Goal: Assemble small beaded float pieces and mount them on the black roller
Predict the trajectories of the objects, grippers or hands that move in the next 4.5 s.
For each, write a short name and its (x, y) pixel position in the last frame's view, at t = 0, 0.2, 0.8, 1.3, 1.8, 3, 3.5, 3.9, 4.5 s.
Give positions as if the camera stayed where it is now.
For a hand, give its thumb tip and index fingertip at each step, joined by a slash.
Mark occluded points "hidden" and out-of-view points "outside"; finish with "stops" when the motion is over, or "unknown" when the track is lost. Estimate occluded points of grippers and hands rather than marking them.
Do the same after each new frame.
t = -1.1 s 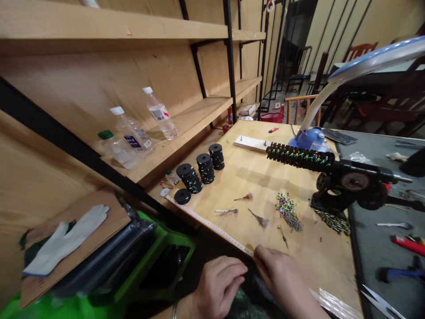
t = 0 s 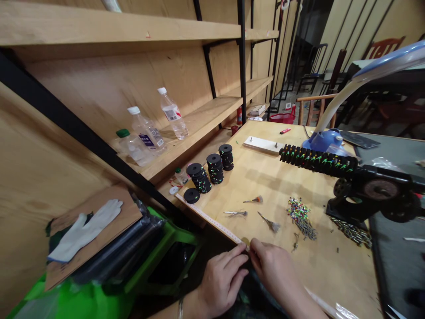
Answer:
small beaded float piece: (296, 240) (296, 240) hidden hidden hidden hidden hidden (280, 254) (286, 248)
left hand: (242, 272)/(250, 260) (242, 270)/(249, 253) (245, 272)/(249, 250) (246, 271)/(249, 251) (247, 271)/(249, 252) (271, 256)/(267, 262) (272, 257)/(268, 261) (272, 255)/(267, 260) (267, 248)/(262, 253)
right hand: (254, 249)/(253, 256) (254, 249)/(253, 256) (284, 267)/(286, 279) (291, 271)/(296, 286) (293, 271)/(296, 285) (296, 259)/(288, 265) (287, 256)/(284, 264) (284, 255)/(277, 258) (295, 248)/(289, 253)

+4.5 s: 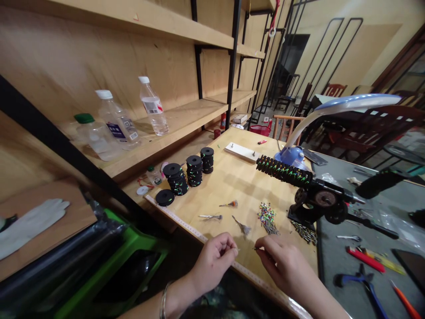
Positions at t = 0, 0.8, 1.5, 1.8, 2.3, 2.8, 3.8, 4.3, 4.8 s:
small beaded float piece: (254, 249) (252, 253) (262, 251) (264, 249) (265, 247) (265, 247) (264, 245) (263, 241) (262, 242)
left hand: (238, 250)/(233, 255) (238, 254)/(239, 258) (260, 259)/(258, 259) (260, 254)/(260, 254) (262, 254)/(262, 250) (258, 255)/(259, 255) (264, 249)/(260, 252) (260, 242)/(256, 246) (258, 243)/(254, 248)
right hand: (262, 248)/(257, 253) (269, 254)/(256, 244) (272, 247)/(268, 257) (272, 245)/(268, 256) (271, 245)/(269, 255) (273, 243)/(270, 254) (270, 241)/(269, 251) (274, 240)/(267, 244) (273, 237)/(272, 248)

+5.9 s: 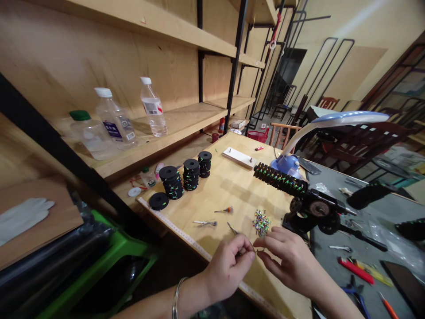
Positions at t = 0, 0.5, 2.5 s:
black crank handle: (372, 242) (372, 242) (345, 214)
left hand: (253, 253)/(251, 261) (253, 252)/(250, 260) (257, 223)/(247, 228)
right hand: (262, 249)/(255, 251) (263, 249)/(259, 258) (355, 220)/(343, 211)

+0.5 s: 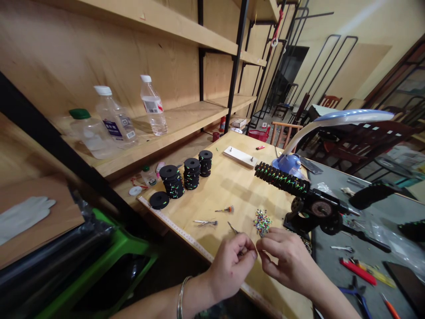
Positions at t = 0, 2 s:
black crank handle: (375, 243) (348, 215)
left hand: (255, 252)/(252, 260) (259, 223)/(249, 228)
right hand: (264, 250)/(261, 259) (358, 220)/(345, 211)

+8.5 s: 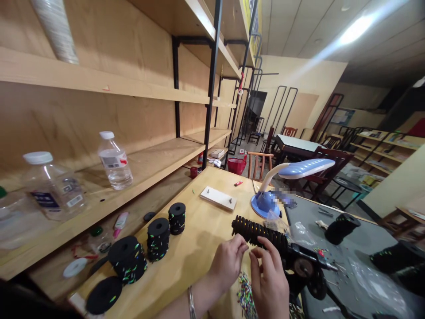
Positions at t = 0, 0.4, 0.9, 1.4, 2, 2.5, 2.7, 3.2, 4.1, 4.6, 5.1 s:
left hand: (245, 244)/(246, 253) (243, 244)/(246, 252) (242, 247)/(244, 257) (242, 246)/(244, 256) (241, 247)/(245, 256) (241, 246)/(242, 257) (242, 248)/(242, 259) (246, 244)/(246, 255) (243, 245)/(246, 255) (244, 243)/(247, 253) (243, 264)/(246, 272)
right hand: (254, 256)/(251, 252) (250, 245)/(249, 244) (250, 246)/(249, 245) (249, 245)/(248, 244) (250, 241)/(248, 242) (250, 238)/(250, 240) (253, 239)/(254, 228) (257, 229)/(253, 225) (254, 231)/(254, 224) stops

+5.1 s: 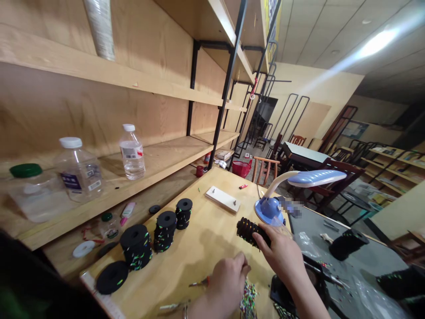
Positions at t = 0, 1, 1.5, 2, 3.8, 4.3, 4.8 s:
orange-tipped wire bundle: (200, 284) (200, 284) (200, 284) (200, 284) (200, 284) (207, 289) (215, 296)
left hand: (246, 267)/(248, 275) (241, 301)/outside unknown
right hand: (258, 232)/(258, 225) (261, 274)/(257, 253) unknown

